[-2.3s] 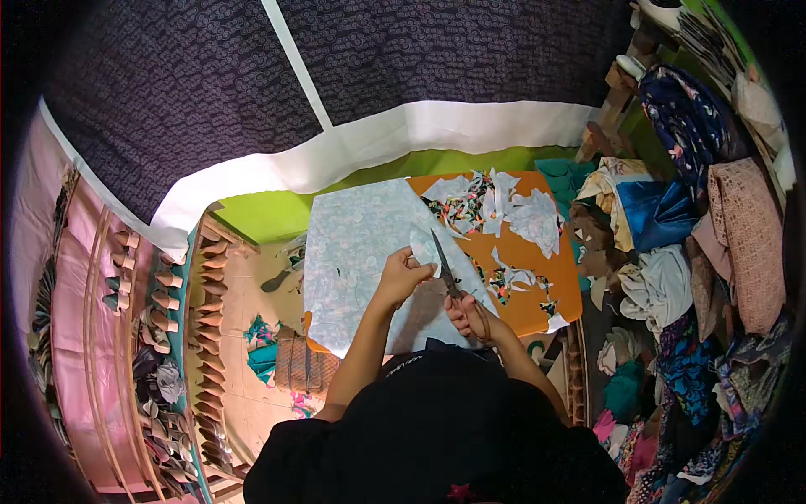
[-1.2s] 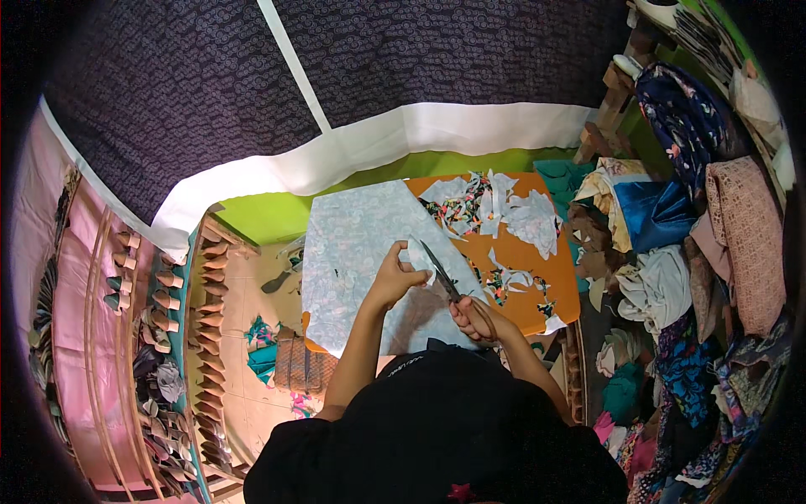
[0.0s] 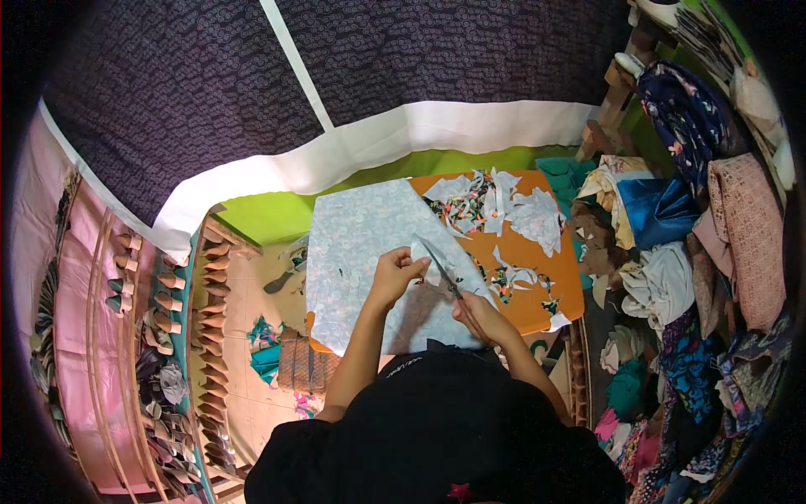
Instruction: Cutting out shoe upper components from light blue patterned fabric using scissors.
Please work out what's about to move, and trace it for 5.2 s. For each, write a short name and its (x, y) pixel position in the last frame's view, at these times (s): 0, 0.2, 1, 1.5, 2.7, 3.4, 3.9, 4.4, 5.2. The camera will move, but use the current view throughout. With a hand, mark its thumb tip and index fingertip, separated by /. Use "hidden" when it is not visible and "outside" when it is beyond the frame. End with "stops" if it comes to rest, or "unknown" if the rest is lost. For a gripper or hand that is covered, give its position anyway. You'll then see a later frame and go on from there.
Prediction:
right hand: (452, 311)/(457, 306) (459, 299)/(451, 313) (461, 297)/(448, 312) (453, 299)/(450, 312) (474, 294)/(455, 309) (474, 297)/(461, 311) (469, 292)/(459, 308) (467, 291)/(456, 307) (451, 296)/(442, 306)

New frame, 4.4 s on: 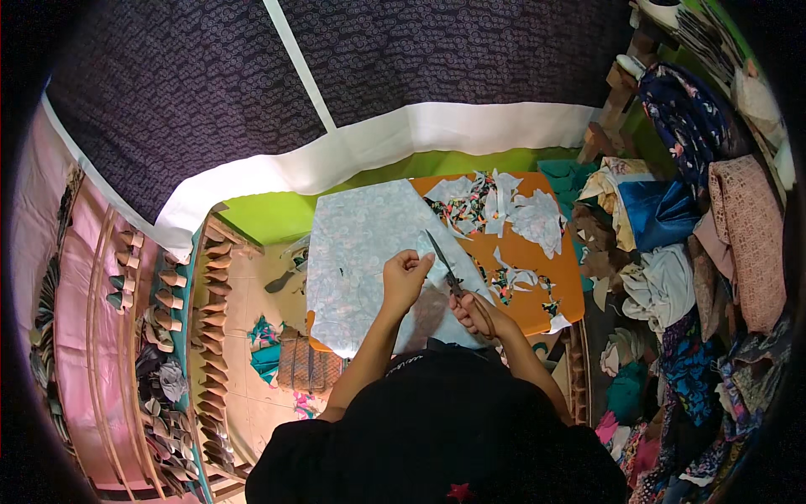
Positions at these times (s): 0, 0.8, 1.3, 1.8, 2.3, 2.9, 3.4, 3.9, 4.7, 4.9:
large tailor's scissors: (455, 285) (443, 285) (439, 287) (438, 288) (445, 291) (462, 286) (477, 284) (497, 283) stops
small light blue fabric piece: (433, 262) (426, 259) (422, 266) (421, 268) (427, 269) (444, 264) (462, 266) (482, 263) (489, 265) (489, 266)
left hand: (431, 254)/(423, 268) (427, 258)/(425, 268) (423, 267)/(422, 268) (417, 262)/(413, 267) (425, 262)/(423, 267) (439, 254)/(430, 263) (460, 260)/(449, 269) (481, 261)/(475, 266) stops
right hand: (466, 291)/(456, 308) (450, 296)/(442, 307) (448, 296)/(433, 308) (448, 298)/(435, 311) (446, 302)/(440, 309) (465, 302)/(458, 307) (488, 293)/(473, 308) (503, 294)/(495, 310) stops

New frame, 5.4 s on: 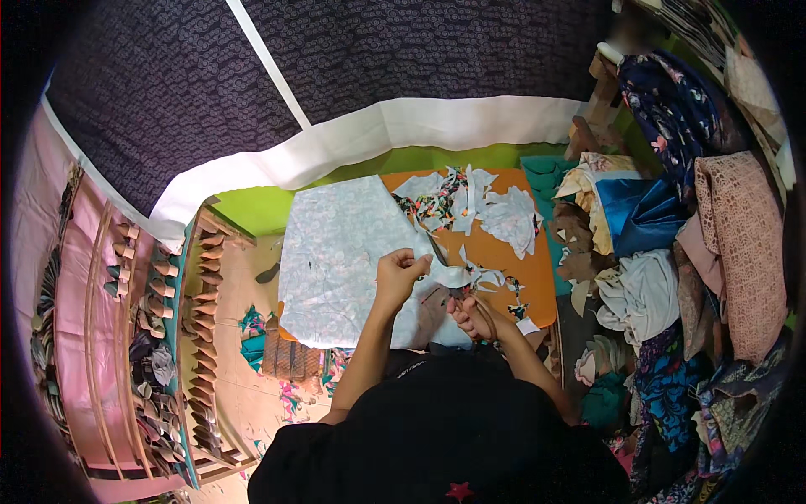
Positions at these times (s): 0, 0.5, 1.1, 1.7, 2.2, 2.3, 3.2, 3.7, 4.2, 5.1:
large tailor's scissors: (455, 286) (449, 287) (436, 284) (401, 291) (410, 294) (415, 295) (414, 294) (412, 289) (414, 284) (415, 282)
small light blue fabric piece: (437, 265) (431, 268) (417, 266) (380, 272) (387, 265) (392, 269) (392, 269) (391, 262) stops
left hand: (429, 256)/(425, 266) (425, 257)/(420, 268) (412, 260)/(407, 271) (374, 263)/(370, 272) (385, 266)/(387, 269) (387, 266)/(387, 272) (390, 269)/(388, 274) (390, 260)/(382, 271) (394, 262)/(383, 273) (394, 262)/(390, 267)
right hand: (463, 295)/(452, 313) (452, 295)/(448, 310) (436, 296)/(435, 307) (403, 298)/(401, 308) (412, 311)/(409, 315) (415, 313)/(413, 316) (421, 301)/(415, 317) (416, 297)/(417, 314) (419, 295)/(416, 307) (418, 296)/(412, 306)

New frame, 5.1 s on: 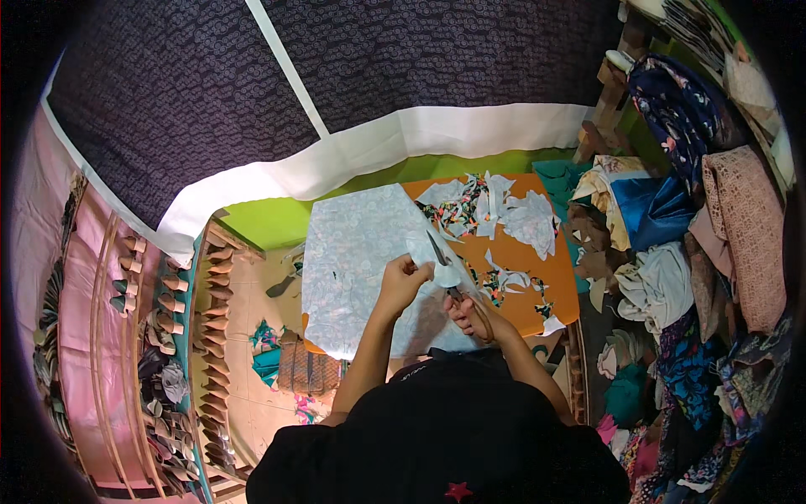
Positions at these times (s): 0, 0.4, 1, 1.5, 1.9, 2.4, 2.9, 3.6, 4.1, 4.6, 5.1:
left hand: (432, 266)/(427, 272) (429, 267)/(424, 272) (429, 264)/(427, 268) (425, 262)/(417, 270) (427, 264)/(416, 274) (427, 266)/(419, 274) (429, 261)/(418, 270) (421, 260)/(411, 268) (421, 262)/(407, 271) (421, 256)/(412, 263) (421, 257)/(413, 263)
right hand: (457, 299)/(449, 310) (453, 302)/(448, 313) (474, 298)/(443, 311) (450, 300)/(445, 312) (448, 304)/(443, 312) (449, 298)/(447, 311) (449, 291)/(443, 307) (450, 295)/(442, 309) (448, 295)/(442, 313) (465, 291)/(442, 312) (450, 295)/(444, 312)

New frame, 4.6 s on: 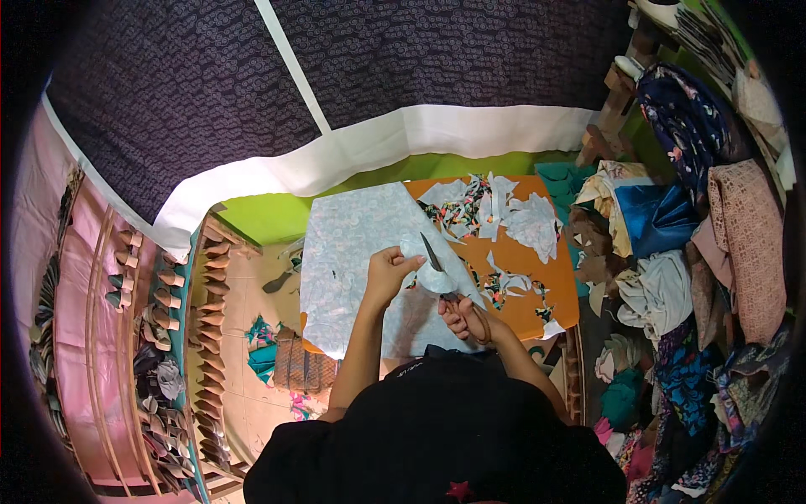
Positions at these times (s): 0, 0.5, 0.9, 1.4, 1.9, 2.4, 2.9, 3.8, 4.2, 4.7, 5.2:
left hand: (424, 258)/(414, 265) (424, 259)/(416, 265) (424, 264)/(404, 274) (430, 268)/(422, 270) (428, 272)/(415, 277) (428, 271)/(414, 279) (428, 276)/(409, 283) (427, 266)/(421, 276) (426, 263)/(417, 276) stops
right hand: (468, 295)/(443, 315) (452, 298)/(445, 315) (452, 298)/(449, 315) (456, 294)/(451, 315) (459, 296)/(446, 317) (457, 294)/(451, 317) (452, 305)/(455, 318) (457, 295)/(449, 316) (465, 300)/(445, 316) (455, 295)/(444, 316) (450, 309)/(446, 315)

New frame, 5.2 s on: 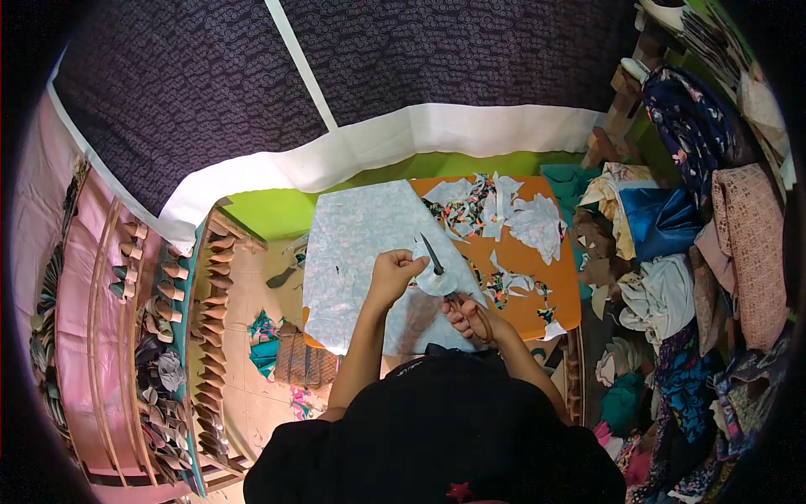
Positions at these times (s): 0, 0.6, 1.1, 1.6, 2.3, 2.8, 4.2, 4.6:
right hand: (452, 306)/(448, 312) (459, 293)/(456, 313) (461, 294)/(456, 313) (462, 300)/(459, 315) (471, 300)/(459, 318) (461, 300)/(458, 318) (462, 294)/(453, 312) (471, 287)/(449, 308)

